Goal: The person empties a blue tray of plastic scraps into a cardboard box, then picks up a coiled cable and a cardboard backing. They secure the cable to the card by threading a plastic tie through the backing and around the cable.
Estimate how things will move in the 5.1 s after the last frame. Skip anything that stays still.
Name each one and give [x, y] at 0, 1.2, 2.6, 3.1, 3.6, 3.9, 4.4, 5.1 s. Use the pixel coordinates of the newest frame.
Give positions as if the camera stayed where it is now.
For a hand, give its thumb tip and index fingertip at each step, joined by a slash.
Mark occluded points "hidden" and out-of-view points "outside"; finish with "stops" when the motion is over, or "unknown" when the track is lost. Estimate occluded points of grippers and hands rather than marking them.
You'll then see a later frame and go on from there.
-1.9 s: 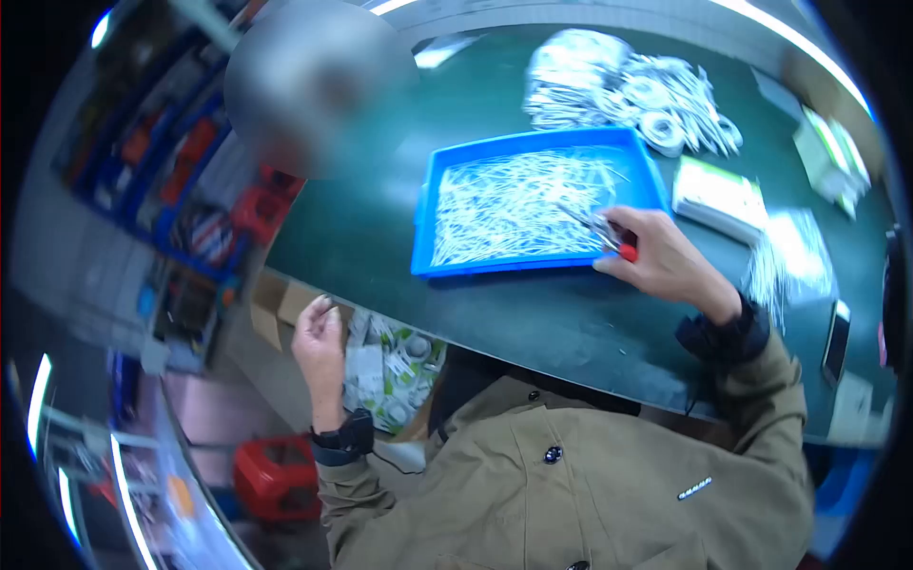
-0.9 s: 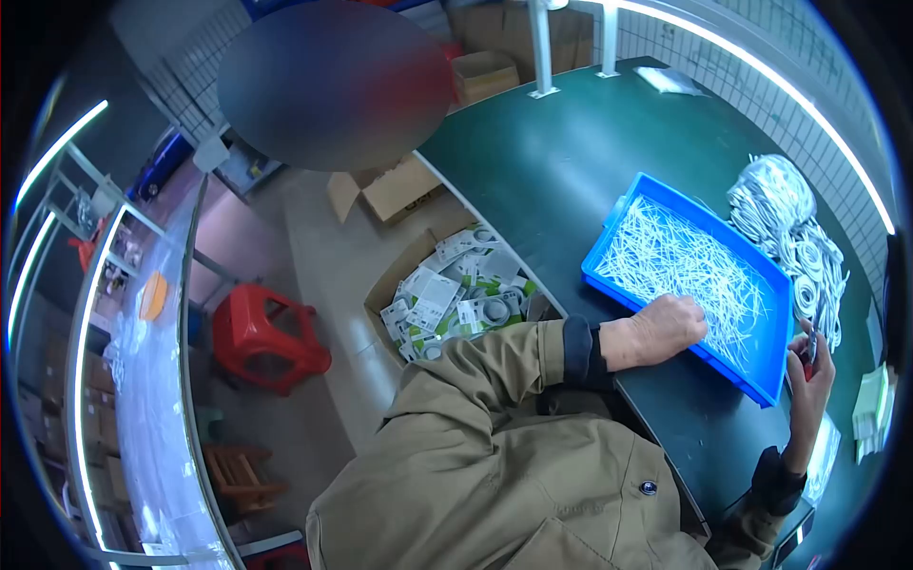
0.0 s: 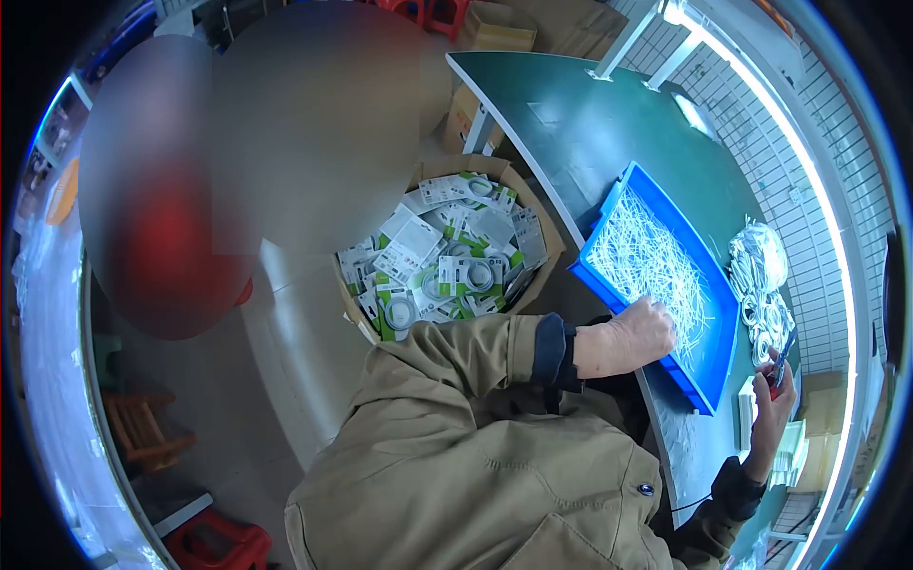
blue plastic tray of scraps: [659, 282] [669, 351] [632, 269] [843, 257] hidden hidden hidden hidden
red-handled cutters: [779, 368] [767, 399] [732, 417] [727, 420] [723, 422] [720, 421] [724, 421] [687, 361]
left hand: [651, 342]/[651, 338] [641, 404]/[641, 399] [584, 271]/[584, 225] [800, 248]/[830, 201] unknown
right hand: [760, 376]/[769, 349] [753, 402]/[760, 385] [720, 419]/[727, 401] [715, 428]/[724, 412] [714, 431]/[723, 409] [712, 434]/[722, 411] [716, 437]/[727, 412] [676, 371]/[686, 347]

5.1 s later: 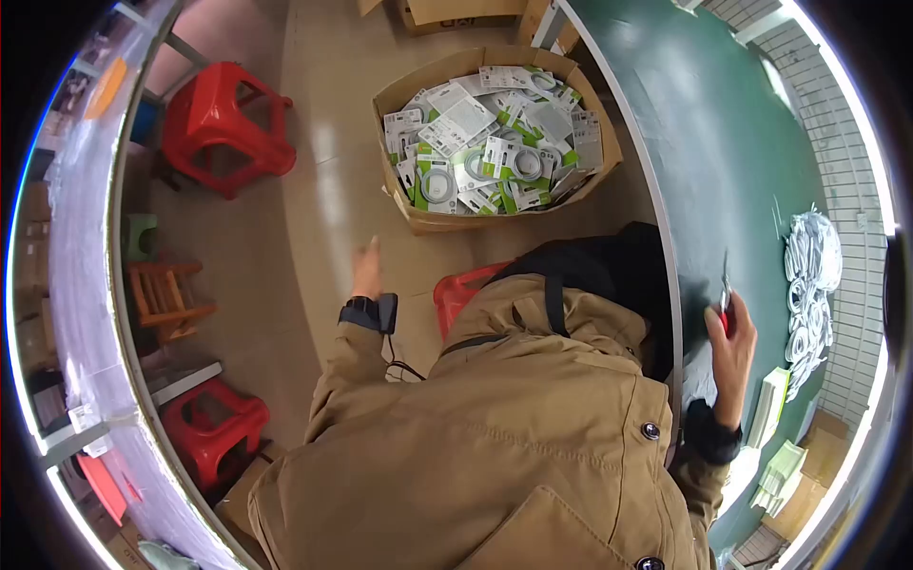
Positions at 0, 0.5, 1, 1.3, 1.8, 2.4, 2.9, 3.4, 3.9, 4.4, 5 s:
red-handled cutters: [726, 304] [714, 258] [711, 255] [709, 261] [716, 271] [720, 258] [728, 271] [725, 277] [726, 282] stops
cardboard box of packaged cables: [495, 140] [487, 137] [487, 138] [494, 138] [488, 137] [473, 142] [470, 140] [491, 139] [500, 138] [494, 144] [487, 136]
left hand: [381, 232]/[370, 232] [420, 187]/[409, 189] [433, 202]/[410, 188] [423, 202]/[409, 190] [438, 207]/[416, 196] [447, 205]/[407, 198] [447, 224]/[426, 194] [492, 220]/[492, 219] [484, 196]/[479, 188] [471, 193]/[469, 184] [435, 223]/[434, 211]
right hand: [712, 309]/[728, 288] [697, 266]/[714, 254] [690, 263]/[714, 249] [689, 271]/[713, 251] [701, 278]/[720, 265] [703, 263]/[720, 259] [709, 274]/[731, 265] [709, 281]/[728, 271] [712, 288]/[732, 276] [711, 292]/[731, 279] [718, 294]/[735, 276]

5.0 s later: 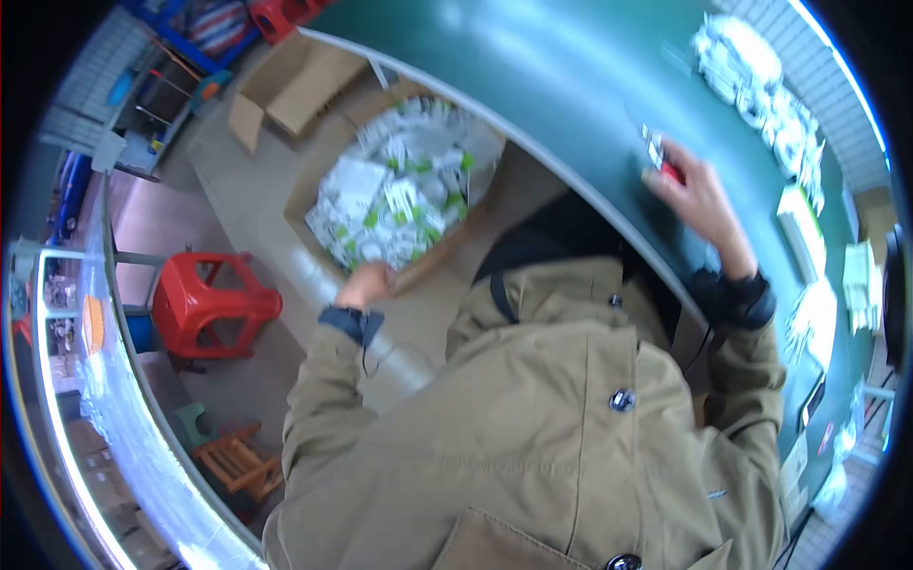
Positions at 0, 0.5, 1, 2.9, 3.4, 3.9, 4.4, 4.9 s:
white plastic tie scraps: [673, 56] [673, 56] [673, 56] [673, 56] [678, 42] [683, 27] hidden hidden
left hand: [393, 288]/[388, 277] [449, 262]/[443, 244] [497, 238]/[497, 211] unknown
right hand: [650, 172]/[660, 141] [667, 157]/[657, 148] [670, 137]/[661, 144] unknown

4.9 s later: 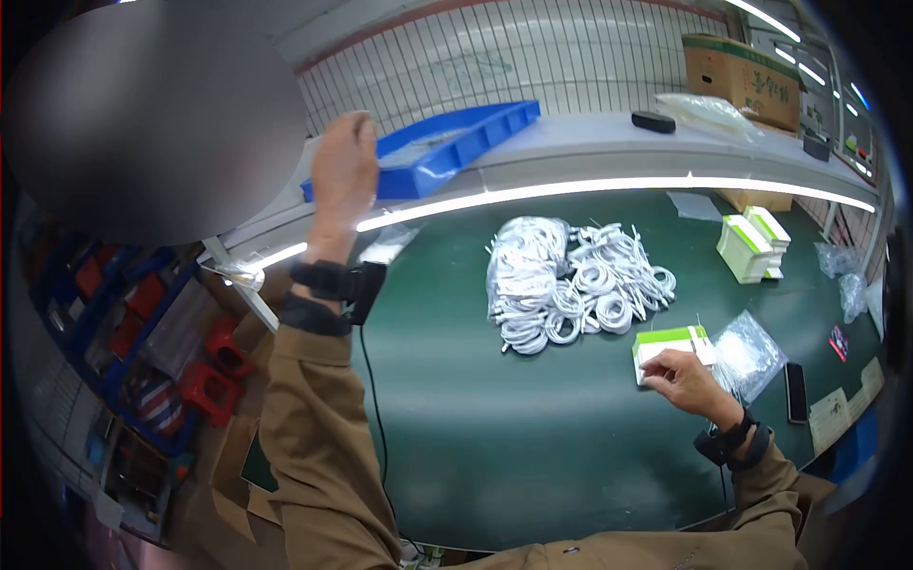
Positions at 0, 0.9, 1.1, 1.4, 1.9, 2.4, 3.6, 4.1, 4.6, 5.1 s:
pile of coiled white cables: [599, 288] [599, 288] [599, 288] [599, 288] [599, 288] [599, 288] [586, 303] [588, 306] [566, 345] [566, 345]
left hand: [366, 124]/[365, 114] [483, 545]/[486, 441] [500, 563]/[511, 485] outside/[513, 529] outside/[544, 552] [556, 384]/[552, 362] [542, 316]/[531, 292] [537, 326]/[528, 302] [511, 372]/[495, 347] [507, 370]/[491, 346]
right hand: [646, 379]/[644, 367] [774, 419]/[777, 369] [784, 464]/[790, 413] [780, 492]/[784, 447] [775, 453]/[773, 416] [709, 323]/[709, 298] [601, 282]/[610, 276] [607, 259]/[612, 247] [531, 230]/[554, 222] [534, 240]/[552, 221]

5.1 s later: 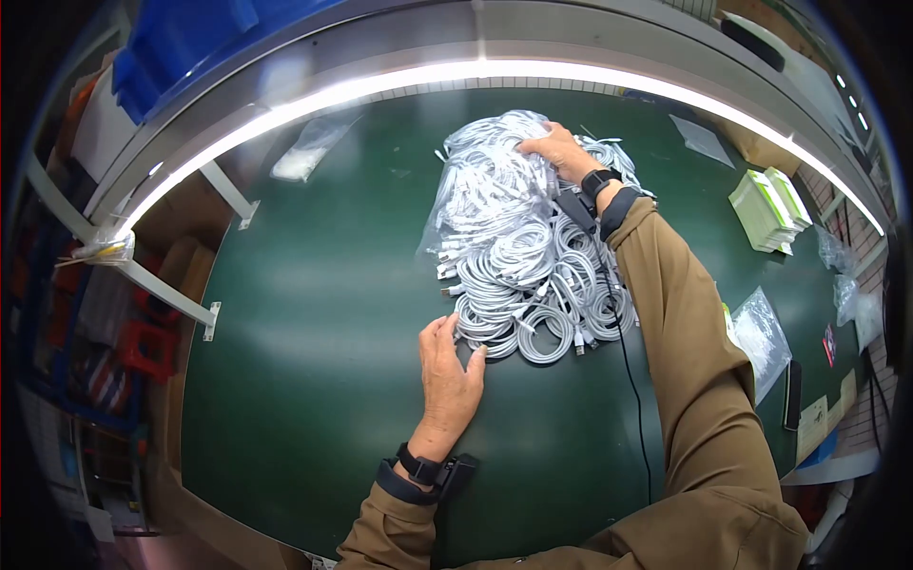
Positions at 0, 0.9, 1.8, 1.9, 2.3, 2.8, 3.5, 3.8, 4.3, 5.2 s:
clear plastic cable bag: [489, 178] [516, 248] [555, 237] [570, 213] [602, 214] [620, 263] [648, 150] [604, 203] [628, 168] [823, 275]
pile of coiled white cables: [549, 278] [549, 278] [549, 278] [549, 278] [549, 278] [549, 278] [526, 273] [532, 258] [543, 236] [554, 247]
left hand: [479, 351]/[455, 316] [421, 219]/[432, 226] [478, 186]/[462, 191] [498, 148]/[476, 158] [596, 39]/[588, 64] [777, 147]/[759, 154] [532, 359]/[471, 288] [567, 339]/[499, 265] [551, 312]/[525, 254] [446, 377]/[439, 340]
right hand: [518, 148]/[541, 124] [589, 290]/[586, 247] [647, 188]/[650, 200] [693, 147]/[691, 160] [766, 148]/[756, 153] [667, 261]/[703, 162] [730, 147]/[715, 141] [639, 213]/[628, 214] [648, 192]/[644, 201] [830, 304]/[829, 305]

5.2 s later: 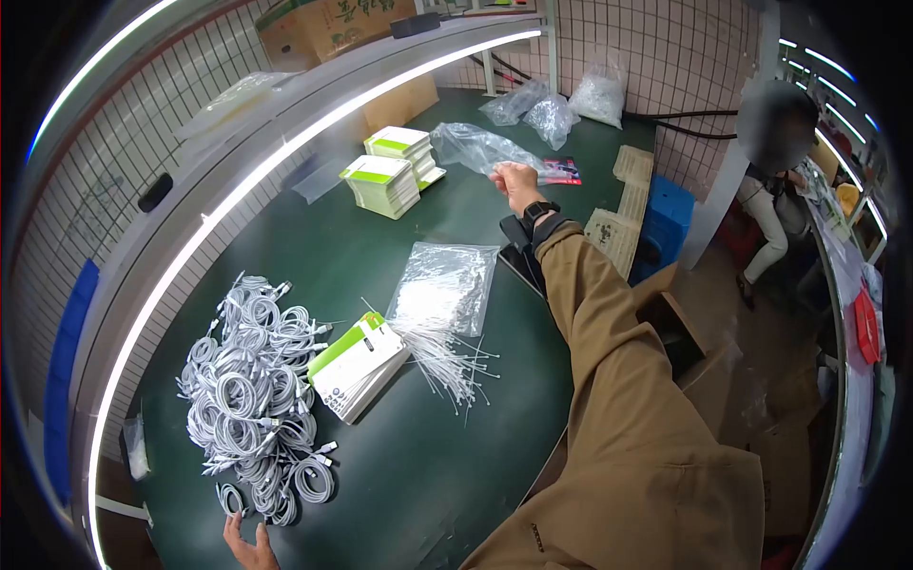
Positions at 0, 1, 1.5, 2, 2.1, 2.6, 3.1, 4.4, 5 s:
stack of green and white backing cards: [358, 365] [358, 365] [356, 375] [364, 417] [365, 430] [365, 504] [360, 521] [331, 506] [315, 494]
coiled white cable: [314, 479] [314, 479] [314, 479] [298, 461] [298, 462] [304, 453] [307, 476] hidden hidden
left hand: [256, 530]/[234, 514] [322, 559]/[271, 535] [356, 505]/[344, 481] [320, 478]/[314, 456] [317, 477]/[312, 454] [311, 462]/[308, 441] [323, 513]/[297, 481] [348, 531]/[312, 507] [340, 518]/[301, 494]
right hand: [493, 164]/[494, 165] [388, 390]/[370, 366] [361, 374]/[342, 352] [374, 422]/[347, 389] [376, 437]/[347, 402] [381, 510]/[343, 474] [413, 518]/[350, 510] [371, 505]/[321, 495] [358, 496]/[307, 484]

